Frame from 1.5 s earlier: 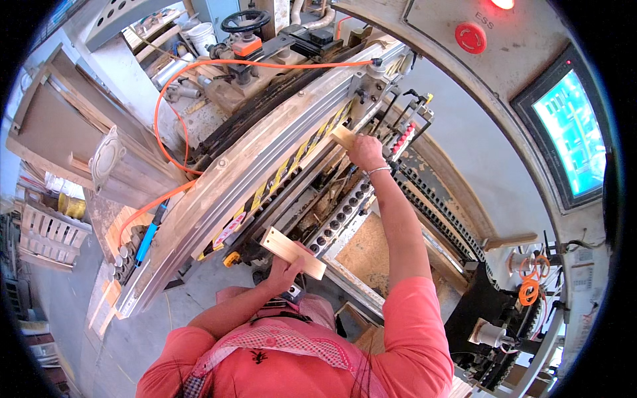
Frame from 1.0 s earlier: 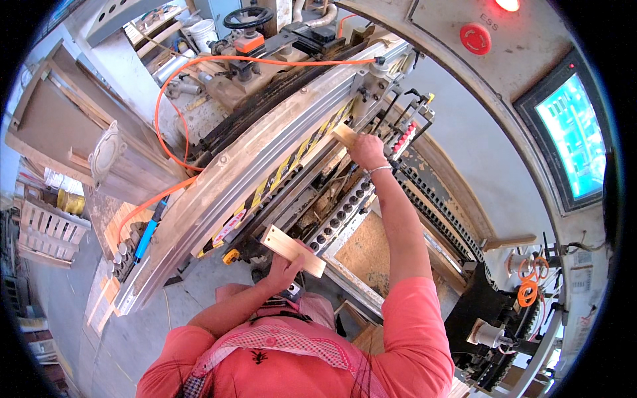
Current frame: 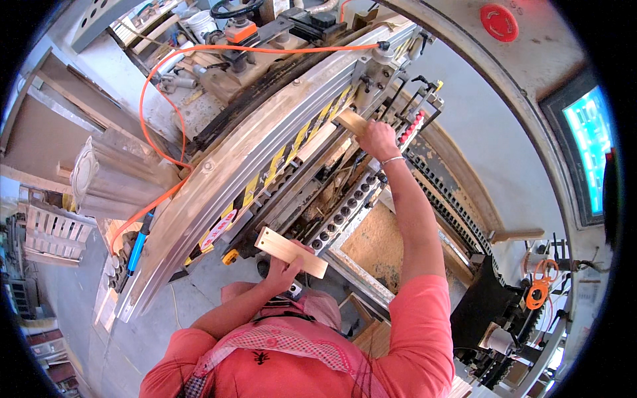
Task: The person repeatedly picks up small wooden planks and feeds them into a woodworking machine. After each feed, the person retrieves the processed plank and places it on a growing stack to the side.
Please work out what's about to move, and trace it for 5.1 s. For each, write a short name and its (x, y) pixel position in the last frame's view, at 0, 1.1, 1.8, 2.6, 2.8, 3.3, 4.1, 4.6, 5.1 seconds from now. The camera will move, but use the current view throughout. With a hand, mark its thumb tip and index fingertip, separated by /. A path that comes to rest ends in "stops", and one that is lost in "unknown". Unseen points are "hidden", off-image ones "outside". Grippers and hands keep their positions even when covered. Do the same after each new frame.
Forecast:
small wooden plank: (292, 253) (269, 268) (130, 274) (136, 248) (135, 244) hidden hidden hidden hidden
small wooden plank: hidden hidden hidden hidden hidden hidden (429, 386) (411, 217) (366, 128)
left hand: (301, 258)/(304, 249) (278, 273)/(279, 256) (129, 277)/(131, 274) (135, 252)/(138, 254) (138, 251)/(141, 253) (143, 271)/(143, 267) (194, 287)/(194, 281) (221, 280)/(222, 272) (250, 289)/(251, 280)
right hand: (358, 139)/(371, 132) (360, 134)/(373, 129) (370, 182)/(378, 168) (387, 270)/(397, 271) (391, 286)/(402, 285) (442, 350)/(447, 354) (423, 390)/(429, 394) (408, 235)/(423, 227) (367, 138)/(375, 131)

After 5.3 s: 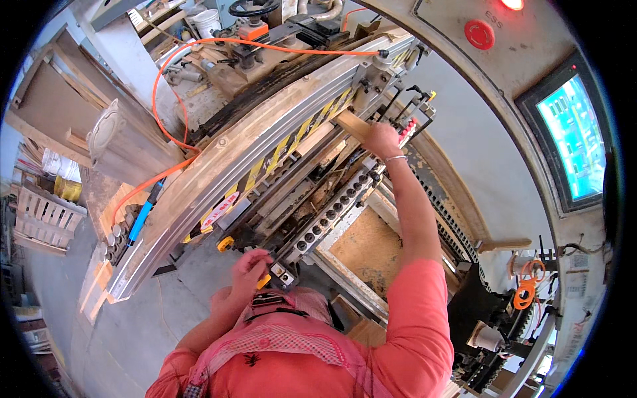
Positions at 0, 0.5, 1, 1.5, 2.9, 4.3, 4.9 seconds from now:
small wooden plank: (359, 131) (307, 229) (285, 248) (287, 249) (285, 247) (286, 239) (289, 240)
small wooden plank: (362, 131) (321, 221) (359, 132) (355, 129) (355, 128) (363, 131) (360, 130)
left hand: (264, 263)/(266, 252) (327, 241)/(325, 225) (301, 259)/(297, 243) (299, 260)/(295, 244) (297, 260)/(294, 242) (301, 247)/(302, 242) (301, 246)/(299, 238)
right hand: (369, 140)/(374, 135) (334, 249)/(336, 228) (362, 144)/(371, 140) (355, 140)/(368, 136) (351, 138)/(362, 135) (360, 136)/(368, 133) (360, 135)/(365, 134)

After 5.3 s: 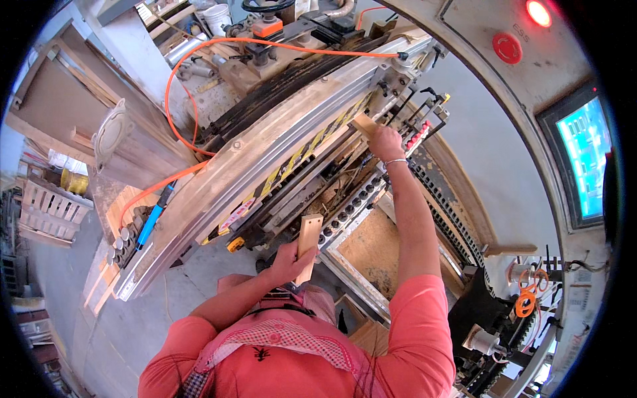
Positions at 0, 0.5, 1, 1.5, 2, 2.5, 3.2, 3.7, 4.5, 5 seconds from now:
small wooden plank: (308, 248) (306, 247) (305, 245) (305, 246) (303, 246) (304, 247) (307, 245) (246, 283) (133, 230) (129, 233)
small wooden plank: (373, 131) (373, 131) (372, 131) (371, 133) (368, 134) (367, 133) (366, 133) (367, 138) (333, 165) (333, 165)
left hand: (315, 252)/(313, 248) (312, 249)/(313, 247) (312, 246)/(314, 247) (310, 246)/(313, 247) (309, 247)/(312, 244) (311, 246)/(313, 246) (313, 248)/(315, 249) (258, 283)/(260, 275) (129, 226)/(134, 225) (129, 227)/(131, 223)
right hand: (375, 139)/(378, 136) (374, 138)/(377, 136) (371, 141)/(378, 134) (368, 142)/(376, 137) (371, 142)/(373, 141) (369, 141)/(371, 140) (370, 143)/(372, 139) (372, 142)/(381, 131) (364, 260)/(372, 251) (356, 296)/(361, 290)

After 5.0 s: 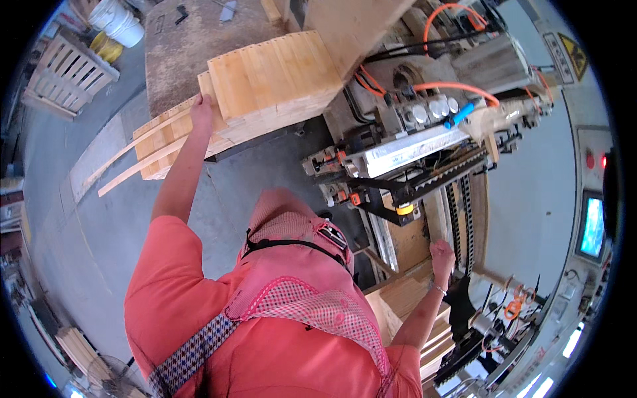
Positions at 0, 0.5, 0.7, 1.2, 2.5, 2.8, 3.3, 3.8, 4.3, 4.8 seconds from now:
small wooden plank: (491, 146) (491, 146) (491, 146) (491, 146) (491, 146) (491, 146) (491, 146) (491, 146) (491, 146) (508, 141)
small wooden plank: hidden hidden hidden hidden hidden hidden (431, 360) (473, 296) (489, 139) (486, 132)
left hand: (208, 94)/(209, 92) (190, 134)/(192, 133) (236, 179)/(236, 177) (328, 160)/(322, 147) (309, 169)/(305, 162) (299, 175)/(296, 169) (308, 188)/(309, 174) (343, 181)/(350, 175) (403, 193)/(408, 191) (430, 191)/(434, 188)
right hand: (434, 246)/(438, 242) (380, 270)/(385, 267) (354, 276)/(359, 271) (324, 277)/(325, 277) (322, 291)/(326, 290) (343, 284)/(348, 282) (431, 355)/(431, 363) (465, 303)/(470, 307) (488, 151)/(495, 152) (487, 143)/(490, 141)

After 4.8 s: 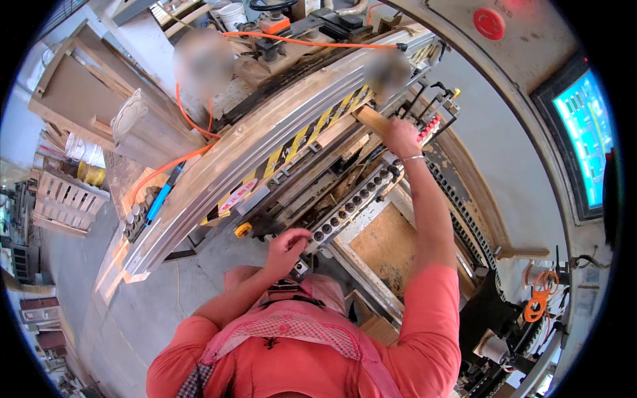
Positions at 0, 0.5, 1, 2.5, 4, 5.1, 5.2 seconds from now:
small wooden plank: (377, 124) (319, 217) (295, 242) (289, 254) stops
small wooden plank: (380, 124) (345, 210) (380, 128) (373, 125) (370, 124) (377, 127) (379, 127)
left hand: (304, 240)/(309, 234) (339, 225)/(342, 214) (299, 235)/(306, 242) (300, 255)/(297, 249) (299, 255)/(297, 249) (304, 254)/(301, 240) (308, 254)/(305, 238)
right hand: (388, 136)/(393, 130) (354, 233)/(360, 218) (380, 143)/(388, 136) (372, 136)/(382, 131) (372, 132)/(377, 129) (375, 134)/(379, 127) (379, 135)/(384, 129)

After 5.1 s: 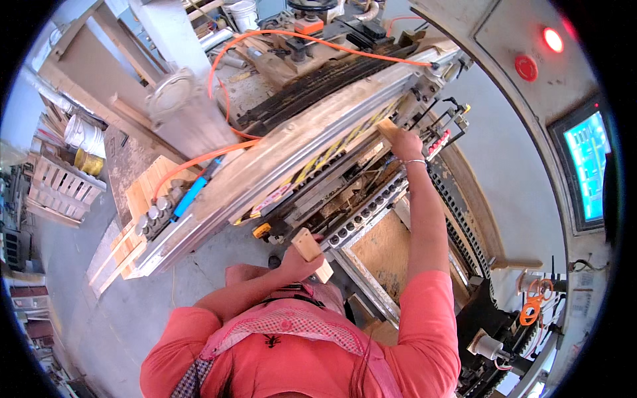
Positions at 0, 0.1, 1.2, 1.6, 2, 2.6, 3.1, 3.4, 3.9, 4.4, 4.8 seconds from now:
small wooden plank: (313, 255) (315, 254) (312, 254) (309, 254) (308, 255) (309, 257) (308, 258) (307, 257) (291, 258) (206, 274) (137, 227)
left hand: (321, 256)/(318, 243) (325, 257)/(321, 241) (322, 255)/(319, 240) (319, 255)/(316, 243) (319, 255)/(316, 247) (319, 259)/(315, 252) (318, 258)/(316, 251) (316, 259)/(314, 253) (301, 253)/(300, 246) (205, 276)/(203, 269) (131, 225)/(137, 224)
right hand: (392, 142)/(395, 136) (395, 144)/(399, 138) (387, 142)/(397, 136) (386, 142)/(394, 140) (385, 142)/(396, 138) (392, 139)/(402, 136) (390, 139)/(401, 137) (389, 139)/(400, 136) (390, 135)/(401, 136) (397, 131)/(409, 127) (390, 183)/(398, 173)

